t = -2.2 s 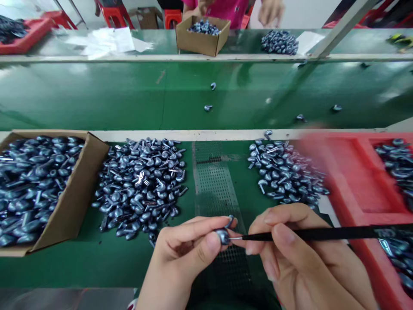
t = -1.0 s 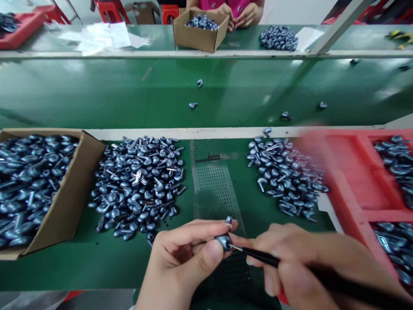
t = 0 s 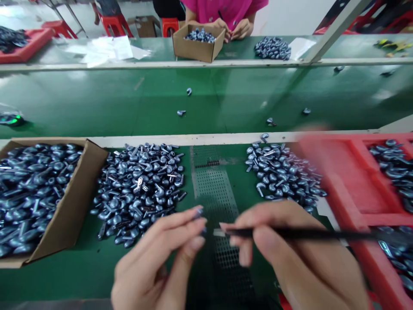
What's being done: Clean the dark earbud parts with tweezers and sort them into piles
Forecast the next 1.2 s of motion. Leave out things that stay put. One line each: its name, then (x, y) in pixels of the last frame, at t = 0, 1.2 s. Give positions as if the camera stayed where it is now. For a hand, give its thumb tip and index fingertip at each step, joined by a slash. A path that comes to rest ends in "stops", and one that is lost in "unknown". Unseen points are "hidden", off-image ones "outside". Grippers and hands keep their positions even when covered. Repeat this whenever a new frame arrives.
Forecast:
black tweezers: (310, 234) (226, 155)
left hand: (193, 230)/(201, 220) (196, 148)/(201, 146)
right hand: (254, 220)/(246, 224) (219, 146)/(217, 152)

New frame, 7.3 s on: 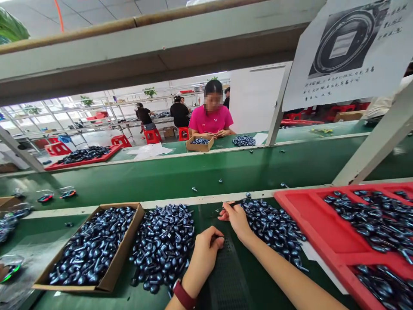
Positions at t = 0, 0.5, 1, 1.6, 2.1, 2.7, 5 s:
black tweezers: (228, 206) (227, 208) (226, 209) (224, 210) (246, 225) (248, 232) (231, 227)
dark blue earbud shell: (194, 189) (194, 189) (194, 189) (194, 189) (194, 189) (194, 189) (158, 191)
left hand: (225, 236)/(224, 239) (223, 234)/(224, 238) (223, 234)/(224, 238) (223, 233)/(225, 236) (206, 243)/(211, 239) (208, 249)/(209, 245) (162, 194)/(159, 190)
right hand: (222, 201)/(220, 200) (220, 203)/(218, 202) (219, 204)/(218, 202) (219, 203)/(218, 201) (231, 225)/(228, 229) (229, 236)/(225, 239) (220, 224)/(221, 234)

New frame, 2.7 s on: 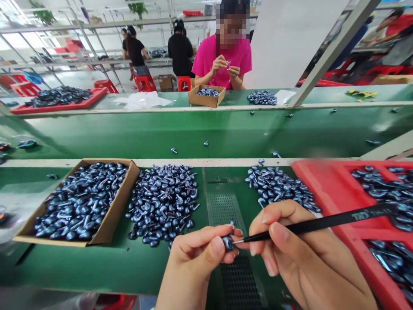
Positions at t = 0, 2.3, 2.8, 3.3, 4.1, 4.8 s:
black tweezers: (316, 225) (256, 201) (277, 194) (279, 209) (281, 216) (245, 175)
dark blue earbud shell: (174, 150) (154, 149) hidden hidden hidden hidden
left hand: (236, 239)/(232, 228) (159, 153)/(155, 148) (174, 147)/(170, 143) (243, 150)/(239, 144) (304, 174)/(305, 167) (231, 193)/(231, 195)
right hand: (269, 221)/(264, 226) (242, 196)/(238, 206) (261, 188)/(259, 198) (272, 196)/(268, 208) (274, 206)/(268, 215) (244, 168)/(240, 172)

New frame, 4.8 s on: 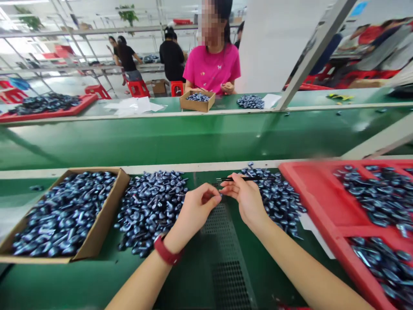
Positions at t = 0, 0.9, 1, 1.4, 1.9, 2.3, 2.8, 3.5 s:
black tweezers: (234, 179) (223, 181) (223, 181) (225, 181) (225, 181) (226, 180) (262, 203) (269, 221)
dark blue earbud shell: (219, 194) (215, 238) (210, 225) (223, 214) (223, 214) (223, 216) (210, 227) (214, 238)
left hand: (220, 198)/(220, 200) (212, 242)/(217, 243) (208, 229)/(212, 229) (223, 216)/(225, 220) (221, 217)/(227, 222) (221, 217)/(228, 220) (207, 226)/(208, 221) (218, 235)/(216, 232)
right hand: (232, 172)/(229, 176) (224, 172)/(221, 174) (223, 172)/(220, 174) (222, 173)/(220, 174) (222, 174)/(219, 176) (223, 173)/(221, 174) (245, 200)/(240, 203) (243, 223)/(239, 231)

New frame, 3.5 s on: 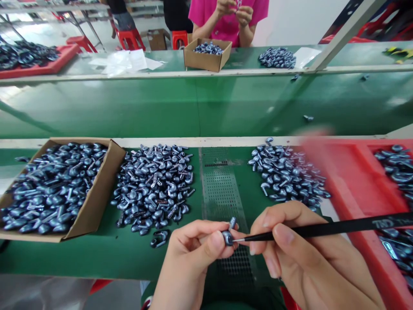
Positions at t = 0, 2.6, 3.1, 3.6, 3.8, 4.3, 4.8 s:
black tweezers: (326, 228) hidden hidden (303, 272) (269, 170) (244, 158) (251, 157)
dark blue earbud shell: (228, 235) (226, 249) (226, 248) (193, 212) (143, 194) hidden hidden
left hand: (233, 232)/(230, 226) (236, 253)/(223, 247) (236, 252)/(223, 244) (192, 226)/(201, 225) (149, 190)/(148, 185) (237, 231)/(238, 204) (235, 238)/(235, 207)

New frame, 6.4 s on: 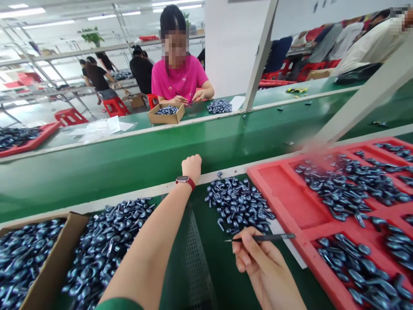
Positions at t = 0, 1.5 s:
black tweezers: (261, 238) (196, 279)
left hand: (204, 162)/(200, 157) (156, 289)/(154, 278)
right hand: (242, 231)/(240, 239) (177, 278)/(179, 277)

